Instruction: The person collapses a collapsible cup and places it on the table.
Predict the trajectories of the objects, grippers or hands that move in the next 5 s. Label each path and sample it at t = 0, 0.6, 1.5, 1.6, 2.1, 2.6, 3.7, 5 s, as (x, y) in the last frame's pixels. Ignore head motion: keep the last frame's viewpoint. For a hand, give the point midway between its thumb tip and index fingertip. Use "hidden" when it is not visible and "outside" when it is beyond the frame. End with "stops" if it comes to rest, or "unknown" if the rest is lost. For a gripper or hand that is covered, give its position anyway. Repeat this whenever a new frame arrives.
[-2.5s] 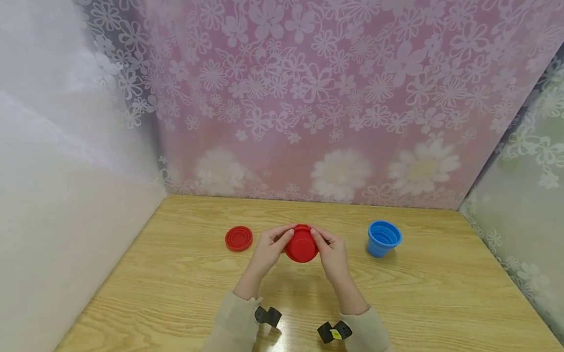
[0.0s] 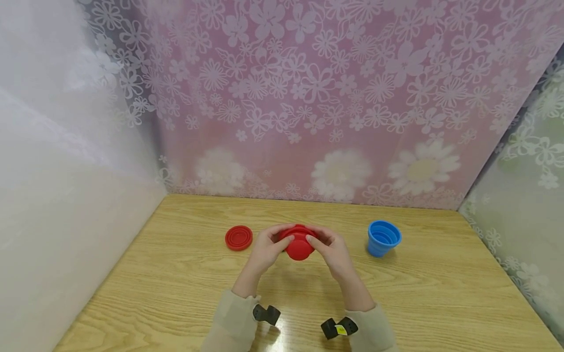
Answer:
red collapsible cup: (300, 242) (298, 240) (304, 237) (305, 236) (304, 238) (296, 232) (303, 240) (295, 226)
left hand: (301, 230) (299, 228) (299, 227) (300, 228) (302, 229) (293, 224) (295, 231) (289, 218)

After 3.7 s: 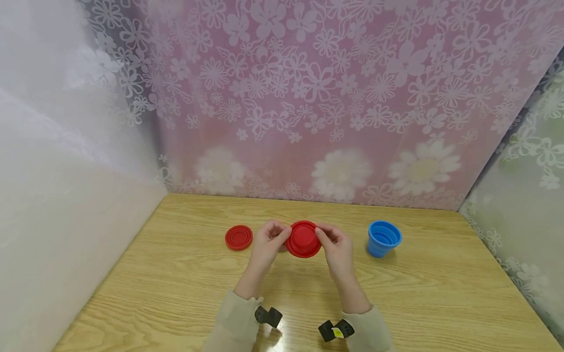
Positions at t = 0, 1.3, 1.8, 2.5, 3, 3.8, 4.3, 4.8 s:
red collapsible cup: (303, 240) (296, 226) (300, 230) (300, 230) (301, 229) (302, 235) (302, 237) (301, 242)
left hand: (296, 230) (289, 218) (291, 225) (293, 222) (294, 221) (295, 225) (297, 227) (300, 228)

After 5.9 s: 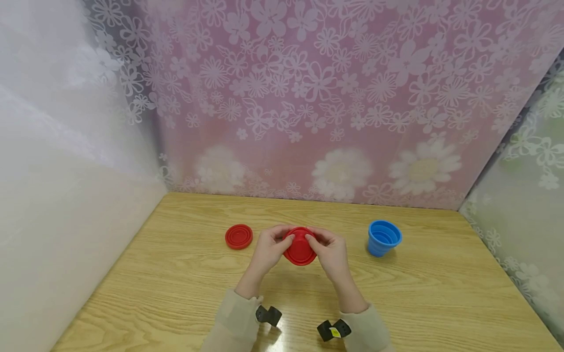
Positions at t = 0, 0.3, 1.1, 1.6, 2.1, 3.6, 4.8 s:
red collapsible cup: (300, 246) (300, 246) (304, 240) (303, 241) (301, 235) (304, 231) (315, 233)
right hand: (312, 231) (312, 232) (318, 225) (319, 224) (320, 230) (325, 226) (333, 230)

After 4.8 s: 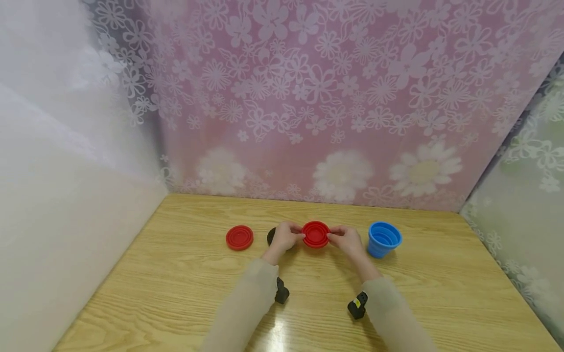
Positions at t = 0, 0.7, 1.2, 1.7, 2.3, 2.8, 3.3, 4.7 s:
red collapsible cup: (316, 235) (319, 238) (321, 239) (321, 240) (325, 243) stops
left hand: (311, 232) (314, 238) (315, 240) (315, 239) (317, 235) (326, 231) (342, 231) (376, 239)
right hand: (333, 232) (336, 237) (337, 238) (338, 237) (342, 232) (354, 229) (377, 228) (403, 236)

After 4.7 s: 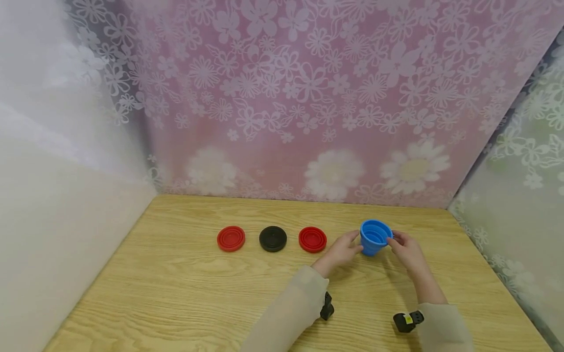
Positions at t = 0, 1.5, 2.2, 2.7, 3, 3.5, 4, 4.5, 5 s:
blue collapsible cup: (375, 238) (322, 239) (306, 249) (302, 248) (302, 246) (304, 246) (305, 248) (302, 252) (300, 250)
left hand: (367, 237) (314, 231) (299, 230) (295, 228) (294, 226) (299, 229) stops
right hand: (395, 233) (340, 235) (325, 232) (322, 228) (322, 229) (322, 230) (317, 231) (314, 235) (313, 234)

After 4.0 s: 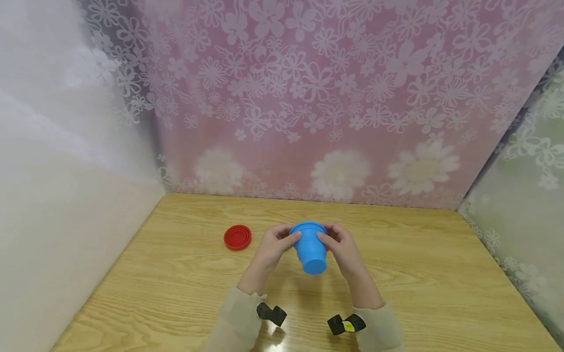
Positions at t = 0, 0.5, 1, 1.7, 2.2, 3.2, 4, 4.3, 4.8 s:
blue collapsible cup: (311, 247) (308, 251) (306, 249) (314, 239) (312, 238) (300, 233) (306, 231) (301, 230) (299, 228)
left hand: (307, 232) (307, 236) (306, 232) (304, 230) (304, 230) (295, 223) (302, 227) (298, 224) (297, 224)

